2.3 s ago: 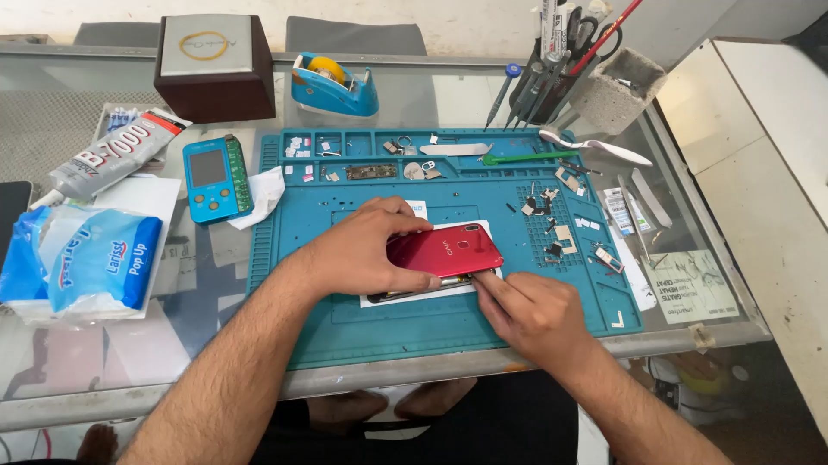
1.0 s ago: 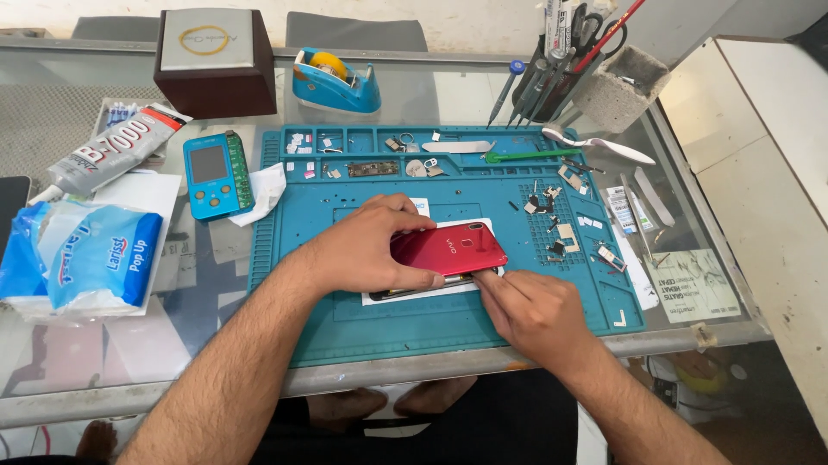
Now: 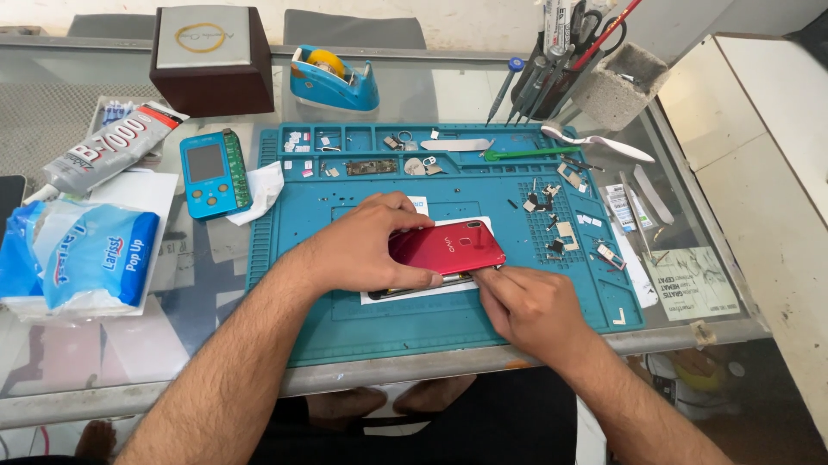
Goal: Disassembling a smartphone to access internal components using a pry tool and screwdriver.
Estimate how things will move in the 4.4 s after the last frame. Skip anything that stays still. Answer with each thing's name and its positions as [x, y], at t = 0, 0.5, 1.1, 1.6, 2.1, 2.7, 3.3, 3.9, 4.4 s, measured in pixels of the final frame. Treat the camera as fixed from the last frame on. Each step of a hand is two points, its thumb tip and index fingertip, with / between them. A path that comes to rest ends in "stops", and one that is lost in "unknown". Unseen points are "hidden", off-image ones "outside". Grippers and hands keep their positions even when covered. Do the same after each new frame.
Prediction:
red phone back cover: [445, 248] [444, 249] [443, 249] [444, 248] [443, 250] [441, 256] [425, 262] stops
small thin metal strip: hidden hidden hidden hidden hidden hidden [389, 209] [376, 214] [382, 178]
left hand: [436, 283]/[429, 227] [436, 282]/[429, 226] [437, 282]/[429, 227] [438, 282]/[429, 226] [435, 286]/[428, 229] [426, 301]/[428, 226] [363, 204]/[369, 194] [338, 176]/[349, 169] [362, 175]/[370, 170]
right hand: [481, 277]/[480, 284] [477, 293]/[477, 285] [483, 293]/[477, 281] [493, 299]/[488, 293] [600, 195]/[599, 175] [546, 182]/[547, 165] [451, 186]/[437, 176] [396, 208]/[394, 204] [410, 191]/[406, 193]

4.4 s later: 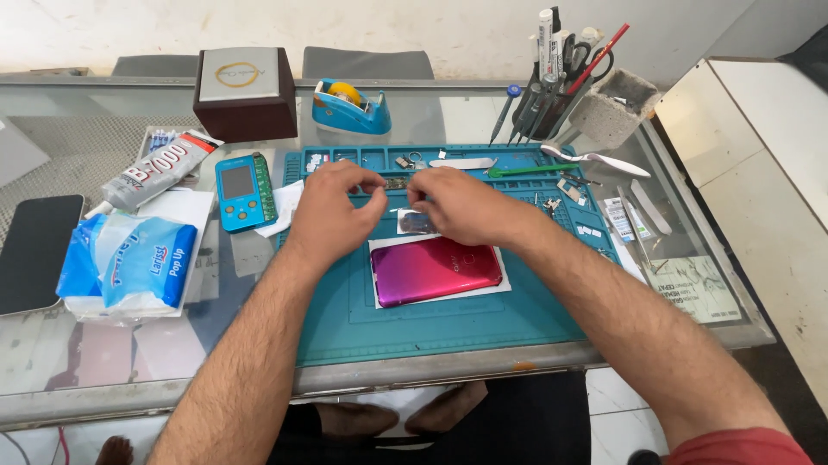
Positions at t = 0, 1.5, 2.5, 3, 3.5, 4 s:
red phone back cover: [435, 270] [444, 270] [448, 265] [449, 253] [450, 243] [447, 241]
small thin metal strip: [396, 192] [465, 227] [536, 227] [545, 228] [517, 256] [498, 251]
left hand: [379, 190]/[385, 186] [450, 235]/[461, 232] [434, 300]/[439, 232] [443, 281]/[437, 237] [433, 258]/[433, 239] [434, 254]/[434, 241]
right hand: [421, 205]/[418, 206] [482, 220]/[477, 211] [534, 240]/[537, 200] [552, 223]/[549, 194] [535, 241]/[532, 225] [504, 253]/[501, 237]

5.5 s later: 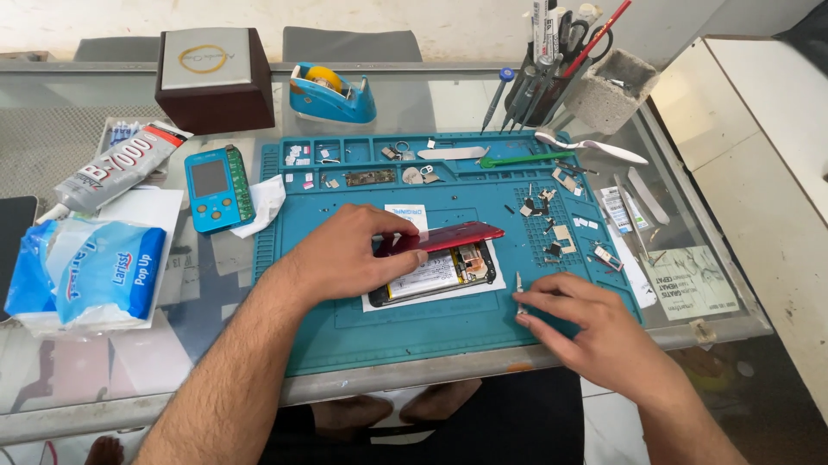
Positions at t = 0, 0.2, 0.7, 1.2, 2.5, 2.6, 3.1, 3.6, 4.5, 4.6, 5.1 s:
small thin metal strip: [520, 293] [526, 285] [492, 296] [463, 268] [474, 282] [472, 284] [470, 281] [461, 277] stops
right hand: [523, 323]/[513, 299] [532, 323]/[526, 301] [497, 319]/[494, 304] [466, 283]/[463, 272] [479, 284]/[481, 279] [473, 286]/[474, 280] [473, 283]/[473, 275] [463, 277]/[468, 276] stops

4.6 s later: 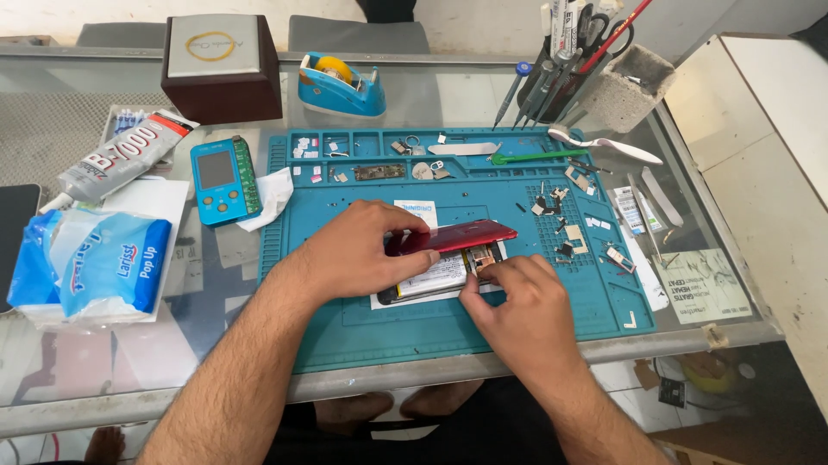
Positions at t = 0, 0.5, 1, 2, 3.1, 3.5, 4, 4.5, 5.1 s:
thin whitish stick: hidden hidden hidden hidden [616, 62] [622, 67] [587, 75] [564, 88] hidden
right hand: [475, 276]/[479, 277] [477, 275]/[482, 277] [484, 277]/[488, 275] [589, 72]/[578, 77] [586, 78]/[582, 84] [592, 82]/[585, 93] [555, 107]/[552, 107] [545, 112]/[543, 110] [643, 211]/[660, 218]

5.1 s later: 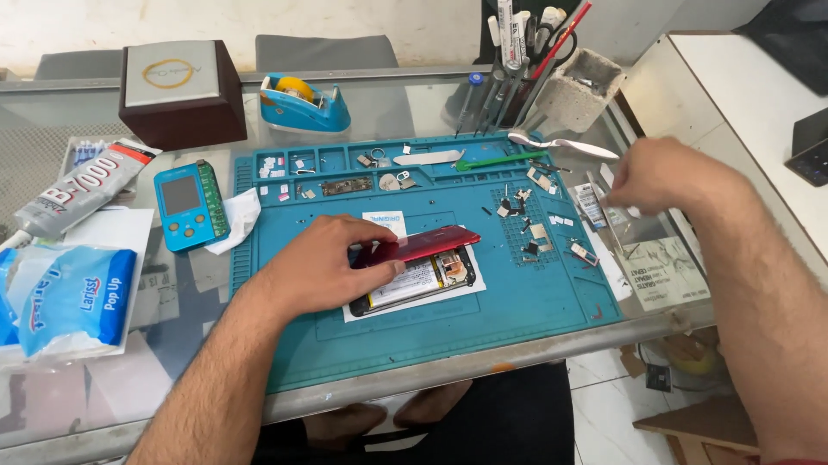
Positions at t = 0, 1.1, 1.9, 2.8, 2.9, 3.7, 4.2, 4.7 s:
metal tweezers: [605, 217] [498, 345] [488, 337] stops
right hand: [600, 205]/[617, 211] [466, 321]/[469, 306] [458, 312]/[462, 300] stops

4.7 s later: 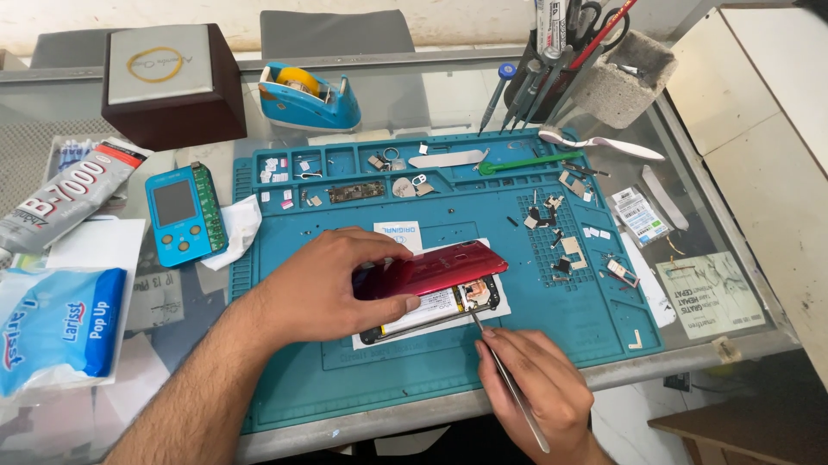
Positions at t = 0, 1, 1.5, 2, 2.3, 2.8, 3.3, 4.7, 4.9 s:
metal tweezers: [512, 384] [512, 384] [510, 381] [511, 382] [509, 382] [512, 385] [510, 384] [510, 339] [513, 340]
right hand: [480, 344]/[485, 337] [479, 346]/[482, 338] [479, 345]/[482, 337] [480, 345]/[484, 336] [479, 344]/[483, 338] [480, 345]/[485, 339] [478, 346]/[481, 338] [470, 312]/[466, 299] [472, 312]/[471, 301]

